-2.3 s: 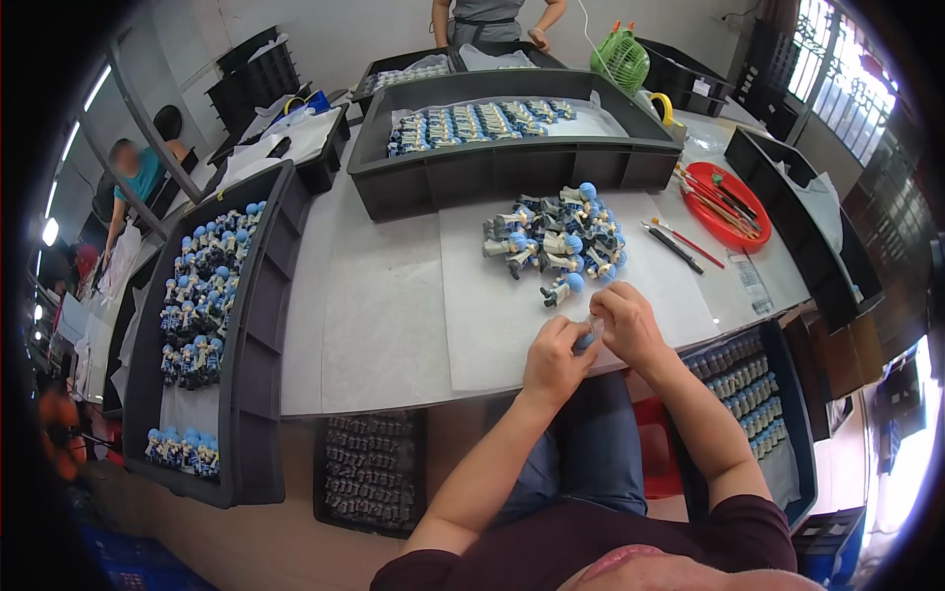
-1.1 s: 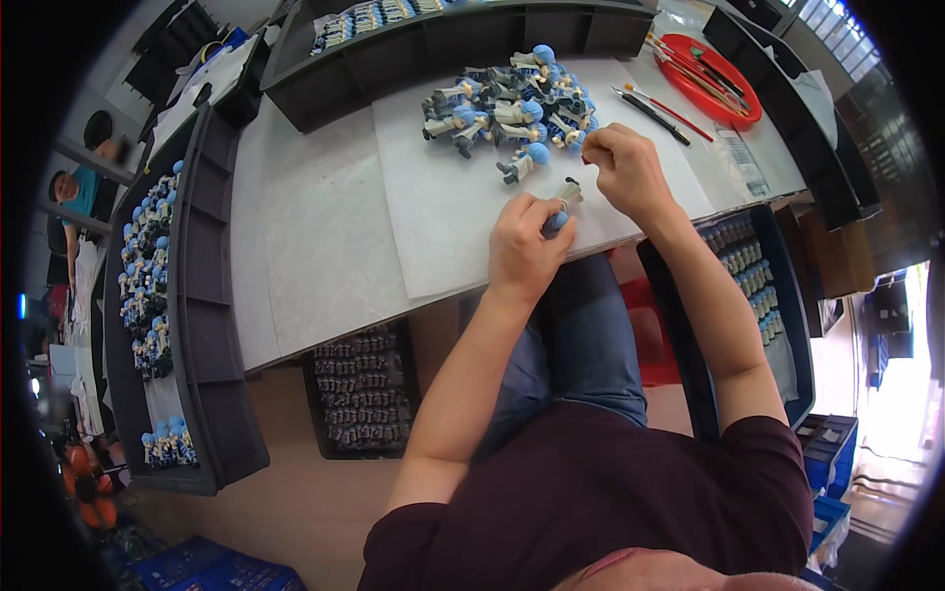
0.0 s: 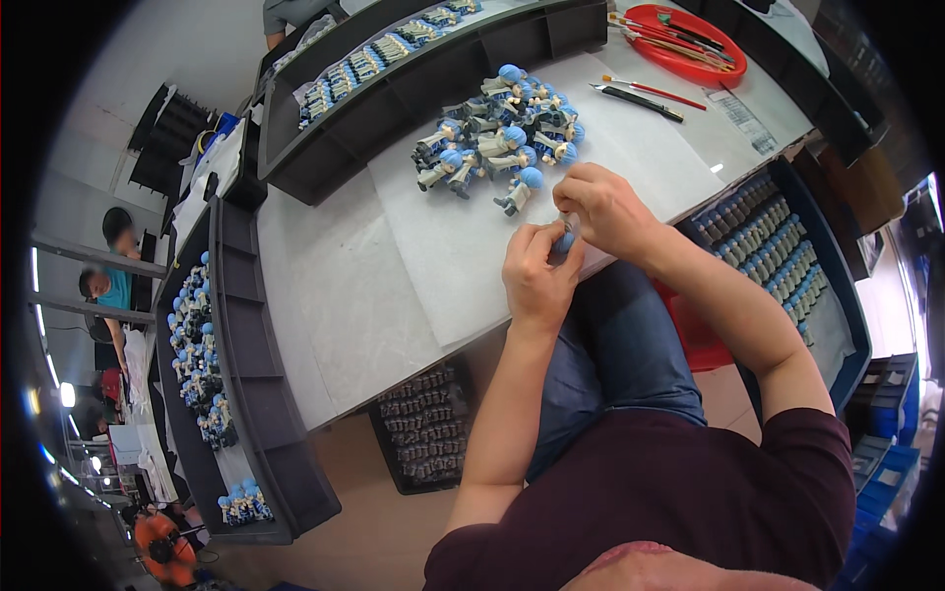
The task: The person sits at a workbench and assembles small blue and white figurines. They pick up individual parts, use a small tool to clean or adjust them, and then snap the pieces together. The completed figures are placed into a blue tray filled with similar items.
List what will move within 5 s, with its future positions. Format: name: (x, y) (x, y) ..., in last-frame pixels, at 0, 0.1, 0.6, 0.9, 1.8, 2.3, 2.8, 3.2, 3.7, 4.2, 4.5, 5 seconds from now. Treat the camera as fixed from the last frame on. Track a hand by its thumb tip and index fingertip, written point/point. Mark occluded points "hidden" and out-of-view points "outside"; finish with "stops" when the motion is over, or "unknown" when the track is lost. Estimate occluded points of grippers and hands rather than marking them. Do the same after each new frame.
blue-haired figurine: (565, 236) (562, 234) (563, 235) (566, 235) (566, 223) (566, 236) (559, 219) (565, 220) (754, 220) (801, 337) stops
small eraser-like block: hidden hidden hidden hidden hidden hidden (630, 94) (627, 120) stops
left hand: (576, 239)/(559, 222) (576, 239)/(560, 223) (576, 240)/(560, 222) (575, 239)/(560, 221) (576, 235)/(561, 221) (578, 237)/(563, 224) (569, 234)/(552, 219) (566, 239)/(547, 212) (527, 240)/(512, 214) (518, 236)/(507, 217) (516, 235)/(505, 217) (523, 237)/(515, 220)
right hand: (567, 200)/(564, 196) (568, 204)/(564, 199) (570, 203)/(565, 198) (569, 206)/(566, 200) (576, 192)/(570, 189) (577, 199)/(569, 197) (627, 104)/(626, 95) (603, 200)/(591, 163) (762, 239)/(768, 216) (801, 348)/(808, 338) (793, 347)/(799, 339) (816, 344)/(817, 333)

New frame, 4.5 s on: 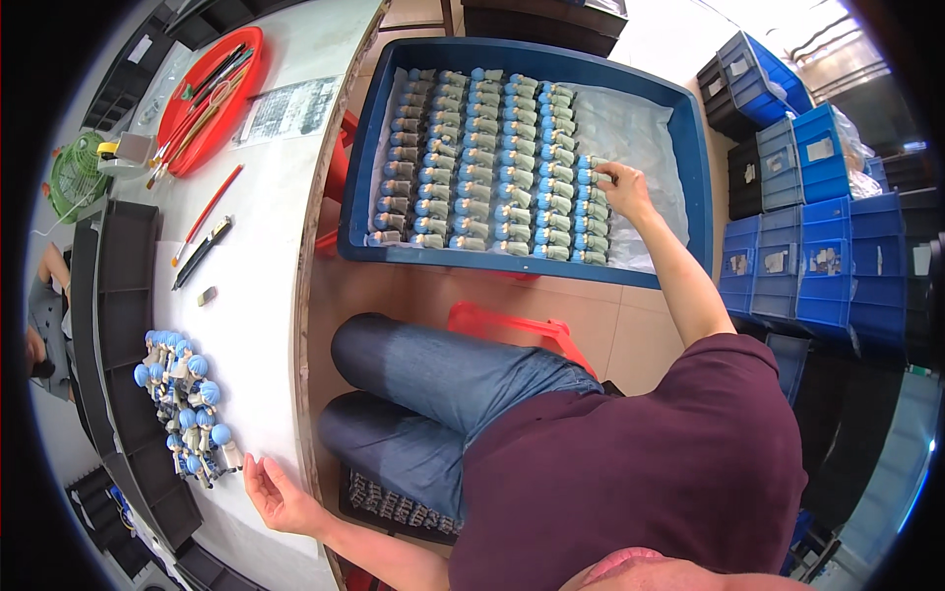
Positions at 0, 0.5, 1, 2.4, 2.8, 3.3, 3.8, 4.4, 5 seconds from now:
blue-haired figurine: (592, 163) (592, 163) (596, 161) (262, 454) (266, 456) (269, 452) (269, 458) stops
black craft knife: (202, 253) (202, 253) (202, 253) (207, 227) (209, 311) (273, 396) (275, 381) stops
left hand: (264, 463)/(249, 457) (267, 460)/(252, 454) (266, 458)/(253, 451) (273, 451)/(249, 443) stops
right hand: (600, 182)/(599, 168) (620, 158)/(611, 147) (607, 162)/(607, 154) (208, 239)/(190, 237) (207, 326)/(183, 325) (274, 420)/(255, 419) (278, 431)/(262, 422) stops

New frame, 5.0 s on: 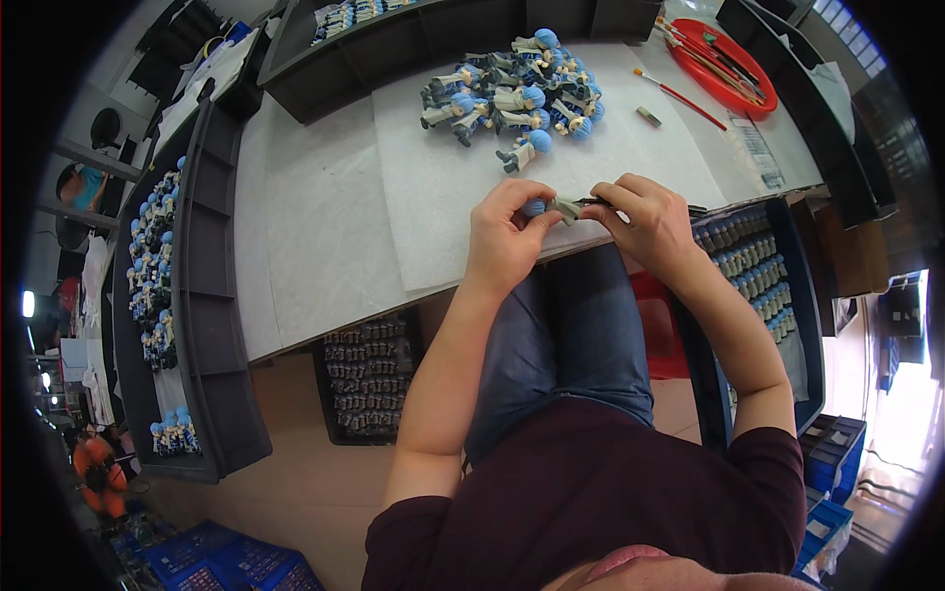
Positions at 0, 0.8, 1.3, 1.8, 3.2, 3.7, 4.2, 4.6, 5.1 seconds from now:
black craft knife: (628, 205) (626, 206) (625, 206) (626, 203) (628, 188) (624, 190) (627, 192) (670, 88) (681, 111)
right hand: (588, 212)/(600, 196) (588, 210)/(601, 199) (589, 210)/(600, 199) (590, 210)/(601, 195) (584, 220)/(592, 201) (585, 220)/(590, 198) (585, 218)/(590, 196) (663, 89)/(657, 76) (643, 118)/(643, 107)

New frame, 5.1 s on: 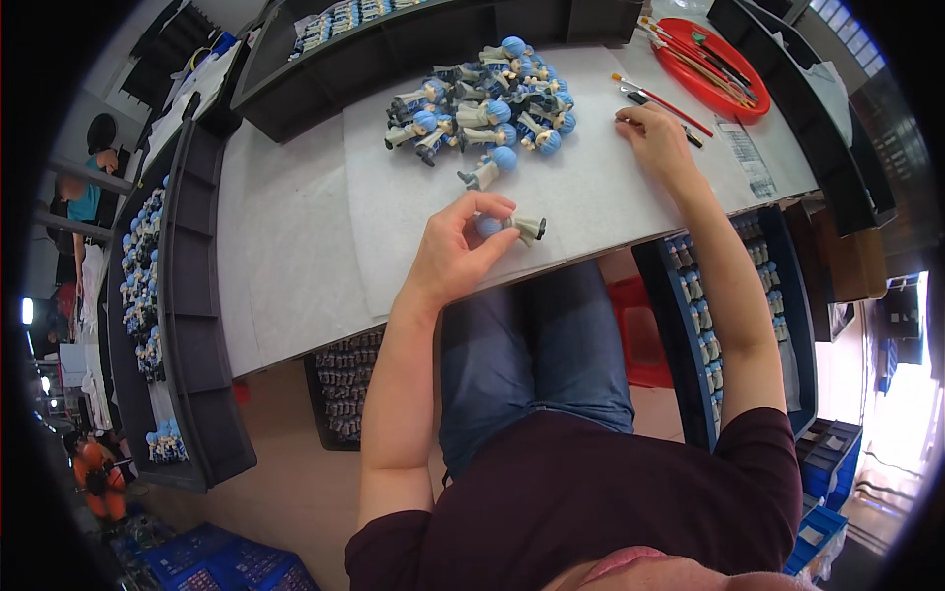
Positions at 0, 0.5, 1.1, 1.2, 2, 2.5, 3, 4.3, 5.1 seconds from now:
blue-haired figurine: (511, 228) (517, 226) (516, 227) (516, 227) (530, 224) (524, 226) (520, 226) (528, 225) (527, 224)
small eraser-like block: (626, 121) (542, 204) (531, 219) (532, 218) hidden hidden (551, 208) hidden hidden
left hand: (510, 234)/(504, 219) (522, 231)/(509, 218) (521, 232)/(513, 214) (521, 232)/(513, 215) (531, 224)/(521, 216) (529, 230)/(517, 218) (525, 234)/(516, 219) (534, 225)/(524, 213) (531, 227)/(522, 213)
right hand: (621, 125)/(622, 113) (550, 199)/(544, 190) (542, 209)/(538, 206) (544, 209)/(539, 207) (558, 198)/(554, 198) (551, 197)/(546, 199) (563, 200)/(558, 196) (551, 204)/(546, 205) (555, 205)/(548, 205)

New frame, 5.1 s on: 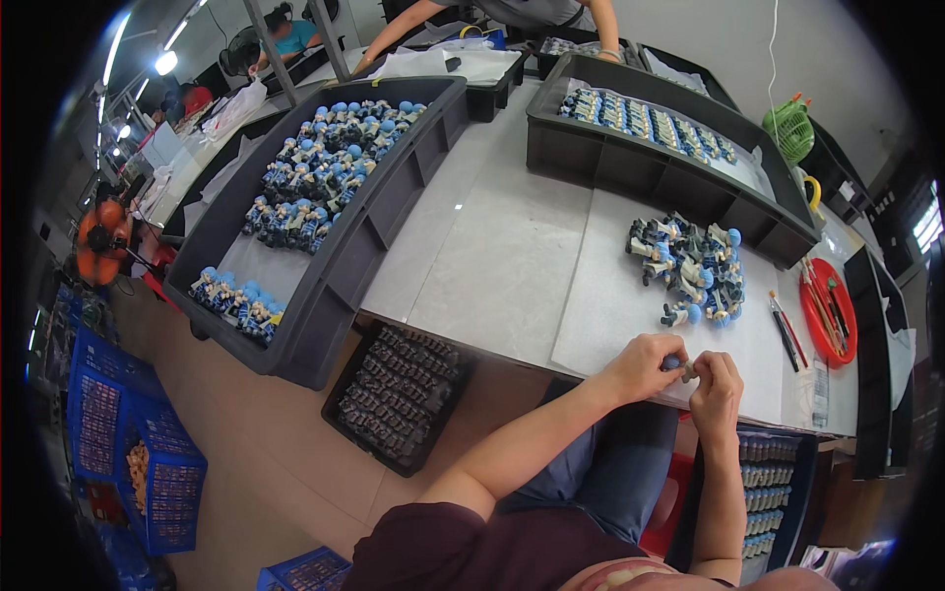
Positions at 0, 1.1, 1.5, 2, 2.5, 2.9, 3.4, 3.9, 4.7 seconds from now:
blue-haired figurine: (681, 366) (679, 366) (676, 367) (678, 360) (670, 344) (667, 346) (669, 349) (756, 392) (730, 576)
left hand: (682, 370)/(682, 357) (681, 371)/(681, 358) (681, 371)/(680, 359) (680, 366)/(679, 354) (668, 340)/(672, 314) (666, 342)/(672, 315) (668, 352)/(670, 325) (667, 342)/(672, 328) (638, 321)/(643, 309)
right hand: (702, 365)/(700, 362) (702, 365)/(699, 362) (705, 368)/(701, 364) (767, 339)/(769, 335) (699, 364)/(713, 327) (671, 375)/(690, 335) (674, 374)/(684, 343) (756, 403)/(766, 388) (730, 581)/(735, 580)

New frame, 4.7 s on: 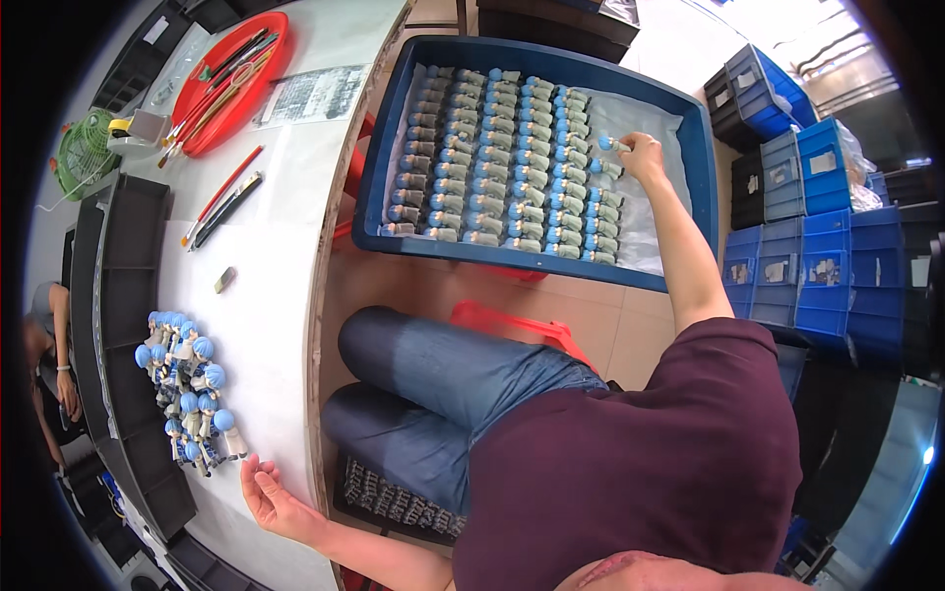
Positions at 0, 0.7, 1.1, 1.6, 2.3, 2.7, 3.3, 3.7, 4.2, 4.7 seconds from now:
blue-haired figurine: (614, 145) (606, 163) hidden hidden hidden hidden hidden hidden hidden hidden
blue-haired figurine: (230, 433) (230, 433) (230, 433) (223, 428) (244, 461) (253, 470) (254, 470) (255, 461) (254, 469) (253, 472)
left hand: (256, 474)/(245, 459) (257, 471)/(245, 458) (276, 452)/(266, 444) (242, 419)/(220, 418) (251, 460)/(226, 452) (243, 484)/(230, 465) (244, 484)/(231, 467) unknown
right hand: (623, 149)/(623, 139) (614, 184)/(613, 171) (603, 154)/(603, 131) (249, 405)/(217, 387) (275, 460)/(236, 442) (277, 464)/(252, 450) (278, 462)/(256, 448) (276, 457)/(254, 442) (278, 460)/(251, 446) (278, 463)/(239, 443)

